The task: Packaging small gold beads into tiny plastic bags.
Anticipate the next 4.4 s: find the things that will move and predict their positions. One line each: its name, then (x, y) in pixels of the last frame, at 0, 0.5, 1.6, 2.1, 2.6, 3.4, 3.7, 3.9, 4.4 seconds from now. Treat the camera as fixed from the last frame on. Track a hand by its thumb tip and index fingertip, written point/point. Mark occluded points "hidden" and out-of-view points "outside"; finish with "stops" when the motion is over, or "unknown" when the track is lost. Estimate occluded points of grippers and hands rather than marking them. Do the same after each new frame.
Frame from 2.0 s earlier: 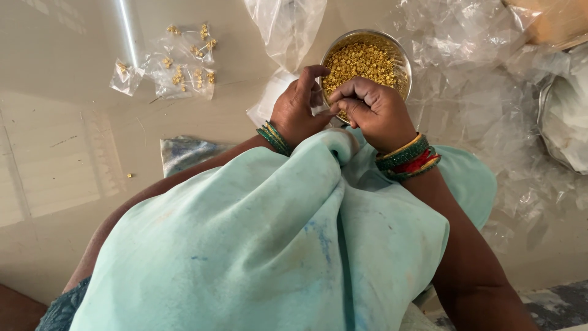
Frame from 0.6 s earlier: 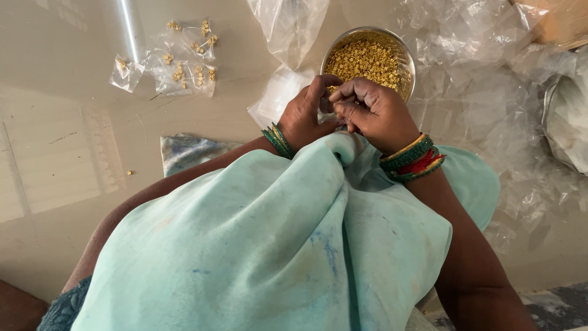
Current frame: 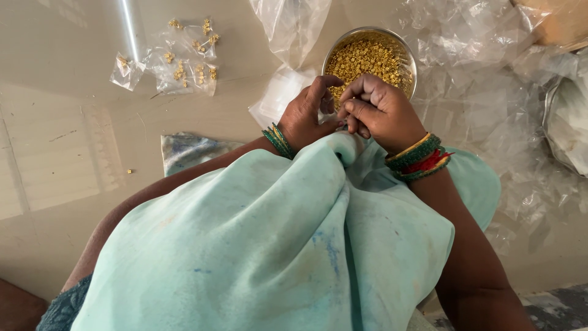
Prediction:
small clear plastic bag: (327, 109) (328, 109) (327, 112) (333, 115) (331, 114) (330, 113) (321, 97) (323, 100) (341, 83)
left hand: (339, 124)/(337, 80) (338, 124)/(336, 81) (338, 127)/(335, 82) (349, 138)/(345, 89) (343, 136)/(339, 89) (342, 135)/(343, 91) (326, 101)/(331, 82) (322, 73)/(342, 60) (346, 95)/(339, 58)
right hand: (349, 104)/(346, 101) (350, 106)/(339, 101) (346, 105)/(348, 99) (356, 104)/(347, 95) (375, 96)/(367, 87) (362, 95)/(361, 89) (370, 94)/(365, 80) (351, 100)/(346, 78) (352, 97)/(352, 90)

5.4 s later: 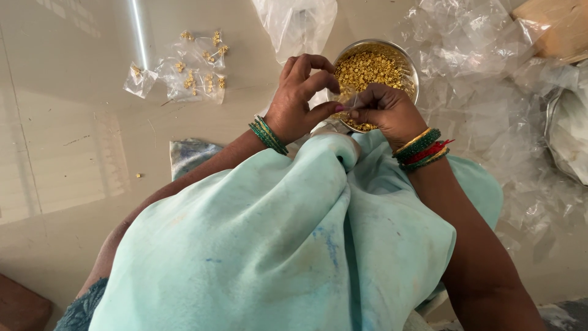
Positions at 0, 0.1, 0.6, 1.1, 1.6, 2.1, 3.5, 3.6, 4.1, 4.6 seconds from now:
small clear plastic bag: (343, 101) (343, 102) (339, 105) (289, 78) (243, 52) (200, 28) stops
small clear plastic bag: hidden hidden hidden hidden hidden (291, 101) (298, 45) (304, 42) (343, 89) (330, 109)
left hand: (338, 110)/(334, 90) (339, 111)/(336, 91) (339, 112)/(327, 82) outside/(195, 4) (192, 46)/(192, 46) (289, 105)/(283, 93) (291, 52)/(292, 60) (302, 66)/(303, 71) (319, 87)/(330, 106) (339, 106)/(325, 90)
right hand: (356, 112)/(358, 107) (356, 114)/(357, 107) (356, 114)/(355, 106) (366, 103)/(365, 101) (374, 98)/(372, 97) (371, 97)/(372, 96) (312, 134)/(305, 122) (331, 109)/(326, 103) (354, 91)/(355, 94) (335, 110)/(346, 110)

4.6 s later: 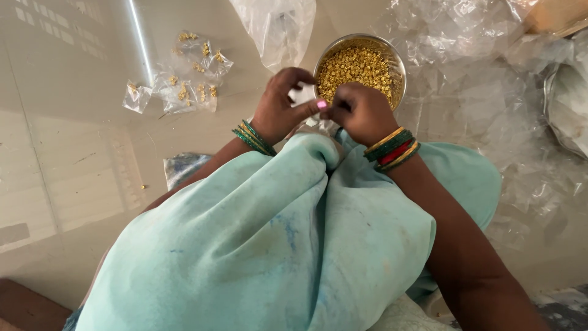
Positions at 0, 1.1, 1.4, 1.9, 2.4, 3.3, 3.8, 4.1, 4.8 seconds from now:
small clear plastic bag: (320, 109) (312, 118) (313, 119) (313, 119) (312, 110) (315, 114) stops
left hand: (327, 104)/(313, 90) (310, 116)/(307, 115) (309, 110)/(307, 107) (324, 138)/(333, 89) (319, 125)/(325, 96) (330, 133)/(328, 90) (329, 135)/(326, 93) stops
right hand: (325, 108)/(335, 108) (318, 146)/(313, 142) (320, 136)/(318, 128) (323, 141)/(306, 123) (339, 120)/(323, 114) (348, 96)/(347, 90) (375, 71)/(378, 67) (367, 82)/(362, 76) (347, 98)/(337, 97)

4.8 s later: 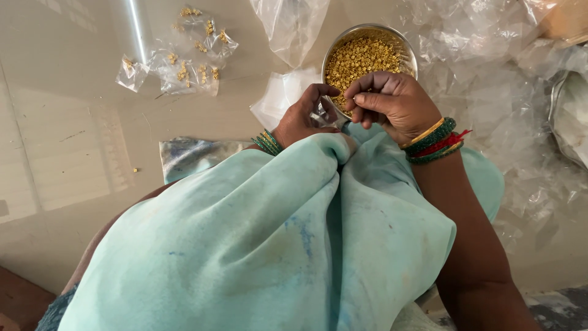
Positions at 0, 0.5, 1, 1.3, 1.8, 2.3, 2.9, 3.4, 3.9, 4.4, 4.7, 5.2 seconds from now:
small clear plastic bag: (324, 113) (324, 114) (325, 114) (327, 114) (325, 115) (323, 114) (327, 116) (327, 115) (327, 116) (325, 115) (308, 101) hidden
left hand: (336, 135)/(337, 91) (337, 135)/(335, 93) (337, 135)/(335, 95) (337, 134)/(337, 96) (336, 134)/(338, 96) (336, 133)/(335, 97) (336, 135)/(336, 98) (339, 138)/(340, 104) (340, 135)/(341, 100) (336, 135)/(339, 100) (317, 109)/(314, 82) (119, 0)/outside
right hand: (361, 96)/(352, 94) (343, 105)/(335, 102) (352, 99)/(341, 100) (353, 97)/(338, 96) (357, 94)/(338, 89) (339, 106)/(333, 111) (359, 94)/(349, 89) (355, 99)/(341, 88) (343, 105)/(341, 98) (378, 85)/(372, 79) (381, 78)/(373, 78) (392, 79)/(386, 80)

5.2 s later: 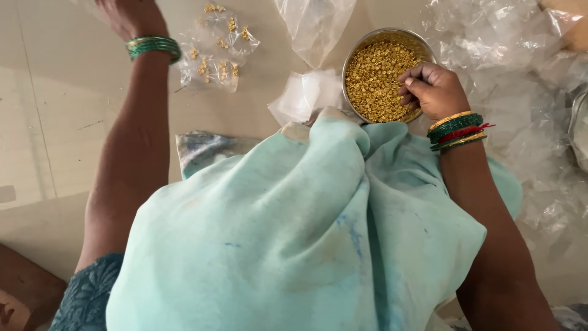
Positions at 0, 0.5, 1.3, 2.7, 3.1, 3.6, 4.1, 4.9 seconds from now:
small clear plastic bag: hidden hidden (313, 91) (361, 102) (360, 92) (351, 111) stops
left hand: outside (211, 26)/(199, 3) (306, 100)/(297, 88) (357, 104)/(350, 108) (350, 95)/(343, 96) (346, 110)/(346, 106) (344, 123)/(344, 125) (344, 108)/(344, 108)
right hand: (409, 80)/(403, 80) (408, 81)/(404, 81) (395, 86)/(395, 84) (371, 89)/(377, 99) (372, 91)/(379, 85) (357, 115)/(364, 92) (350, 129)/(354, 114) (353, 136)/(353, 128)

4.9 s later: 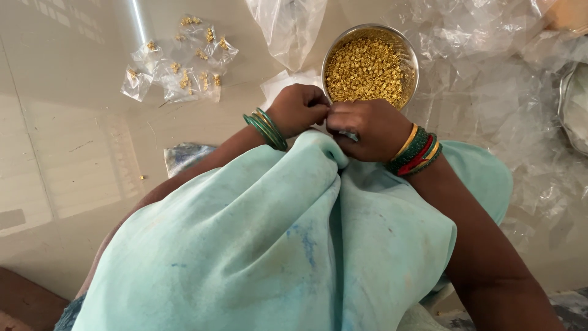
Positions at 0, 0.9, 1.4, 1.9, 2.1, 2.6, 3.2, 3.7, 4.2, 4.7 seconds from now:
left hand: (326, 110)/(327, 110) (331, 117)/(341, 86) (334, 118)/(343, 85) (345, 122)/(341, 91) (347, 126)/(342, 94) (348, 129)/(344, 96) (344, 131)/(341, 102) (340, 135)/(337, 97) (341, 133)/(339, 102) (339, 133)/(340, 102)
right hand: (335, 138)/(334, 130) (332, 128)/(321, 113) (335, 130)/(327, 117) (378, 87)/(376, 79) (374, 92)/(381, 81) (358, 97)/(353, 89) (382, 75)/(379, 67) (346, 96)/(333, 91) (339, 105)/(328, 103) (337, 109)/(325, 109)

